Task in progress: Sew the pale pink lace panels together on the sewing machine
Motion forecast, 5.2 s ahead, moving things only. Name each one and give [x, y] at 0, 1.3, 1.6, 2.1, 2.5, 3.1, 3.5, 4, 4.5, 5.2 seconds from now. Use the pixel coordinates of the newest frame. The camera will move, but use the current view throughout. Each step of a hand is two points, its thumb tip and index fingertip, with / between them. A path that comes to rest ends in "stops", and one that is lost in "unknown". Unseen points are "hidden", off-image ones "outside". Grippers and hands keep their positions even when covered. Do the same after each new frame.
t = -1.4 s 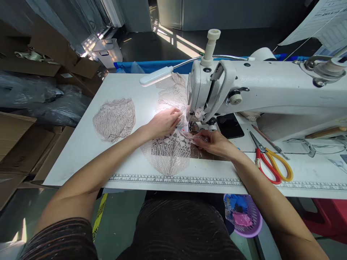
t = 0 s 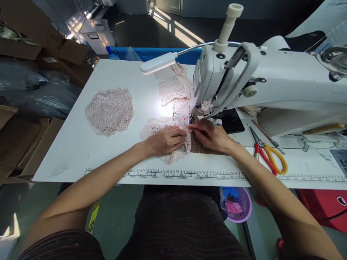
pale pink lace panel: [168, 142] [170, 143] [169, 143] [169, 142] [169, 142] [171, 137] [172, 136] [172, 136] [172, 135] [172, 132]
left hand: [183, 144]/[185, 145] [184, 148]/[186, 143] [184, 141]/[185, 132] [184, 141]/[186, 132] [184, 142]/[187, 133] [186, 136]/[189, 127] [186, 136]/[190, 127] [187, 136]/[191, 128] [188, 135]/[189, 128] [189, 129]/[187, 120]
right hand: [197, 132]/[189, 127] [196, 144]/[185, 142] [196, 144]/[185, 142] [196, 144]/[185, 143] [195, 144]/[185, 142] [196, 141]/[186, 138] [195, 141]/[186, 138] [194, 142]/[186, 138] [195, 141]/[187, 137] [197, 136]/[190, 129]

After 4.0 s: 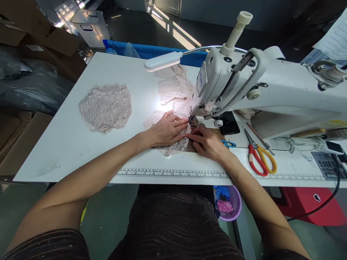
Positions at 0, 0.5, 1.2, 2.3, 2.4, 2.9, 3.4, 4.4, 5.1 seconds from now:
pale pink lace panel: [171, 135] [171, 134] [170, 131] [169, 126] [169, 126] [169, 126] [169, 126] [168, 125] [168, 122]
left hand: [186, 136]/[190, 128] [187, 135]/[188, 128] [188, 129]/[186, 121] [187, 137]/[186, 138] [187, 136]/[186, 138] [187, 135]/[187, 135] [188, 138]/[186, 139] [186, 142]/[188, 137] [185, 136]/[187, 132]
right hand: [193, 141]/[185, 138] [194, 141]/[185, 137] [195, 136]/[188, 129] [202, 131]/[195, 126] [202, 131]/[195, 127] [199, 132]/[193, 126] [196, 135]/[188, 129] stops

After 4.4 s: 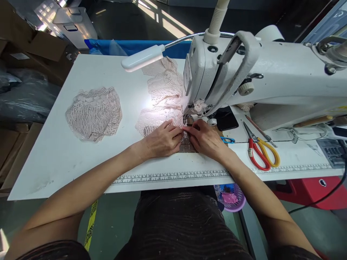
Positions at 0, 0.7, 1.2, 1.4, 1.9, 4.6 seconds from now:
pale pink lace panel: [162, 127] [161, 123] [161, 120] [161, 119] [159, 118] [157, 128]
left hand: [182, 143]/[184, 138] [180, 137]/[183, 132] [179, 133]/[183, 128] [180, 134]/[182, 127] [180, 133]/[182, 123] [161, 116]/[162, 112]
right hand: [191, 135]/[182, 129] [193, 134]/[184, 127] [192, 134]/[183, 128] [192, 134]/[184, 128] [204, 118]/[203, 129] [217, 101]/[207, 108]

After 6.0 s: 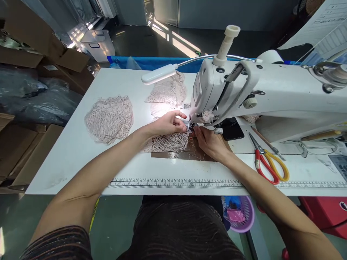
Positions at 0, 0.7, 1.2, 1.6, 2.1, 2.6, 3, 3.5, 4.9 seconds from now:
pale pink lace panel: [168, 139] [168, 140] [166, 131] [169, 108] stops
pale pink lace panel: [110, 118] [110, 118] [110, 118] [110, 118] [105, 122] [103, 124] [133, 137] [154, 157] [183, 180]
blue thread snips: [194, 130] [193, 129] [216, 139] [227, 146] [232, 150] [237, 153] stops
left hand: [187, 131]/[185, 122] [187, 132]/[188, 120] [175, 109]/[167, 113] [176, 111]/[174, 110] [123, 123]/[124, 113] [116, 123]/[116, 129] [153, 139]/[150, 145] [142, 121]/[139, 122] [172, 154]/[175, 153]
right hand: [196, 127]/[194, 135] [191, 129]/[192, 135] [218, 143]/[217, 149] [224, 149]/[226, 143] [215, 153]/[215, 145] [206, 155]/[205, 145] [206, 157]/[204, 150] [170, 178]/[164, 166] [200, 193]/[201, 189]

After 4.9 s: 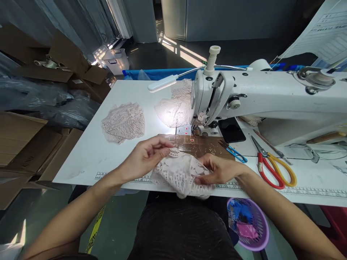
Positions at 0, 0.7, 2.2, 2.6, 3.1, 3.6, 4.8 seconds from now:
pale pink lace panel: [180, 173] [169, 153] [175, 143] [175, 144] [173, 143] stops
left hand: [170, 150]/[174, 150] [183, 140]/[188, 137] [185, 163]/[184, 156] [189, 159]/[188, 157] [184, 155]/[185, 156] [184, 149]/[187, 148] [185, 155]/[186, 154]
right hand: [195, 187]/[198, 185] [200, 140]/[199, 138] [201, 141]/[194, 137] [198, 140]/[190, 133] [199, 143]/[190, 137] [199, 155]/[188, 152] [202, 144]/[190, 139]

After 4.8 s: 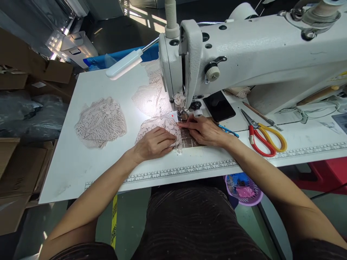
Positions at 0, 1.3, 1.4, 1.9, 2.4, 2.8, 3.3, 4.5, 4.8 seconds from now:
left hand: [174, 146]/[176, 145] [175, 141]/[173, 129] [176, 141]/[174, 128] [176, 140]/[175, 127] [176, 131]/[176, 123] [176, 132]/[178, 123] [176, 131]/[178, 123] [176, 132]/[175, 127] [175, 132]/[173, 129]
right hand: [190, 130]/[177, 127] [188, 139]/[177, 138] [188, 139]/[177, 138] [187, 139]/[177, 138] [188, 136]/[178, 134] stops

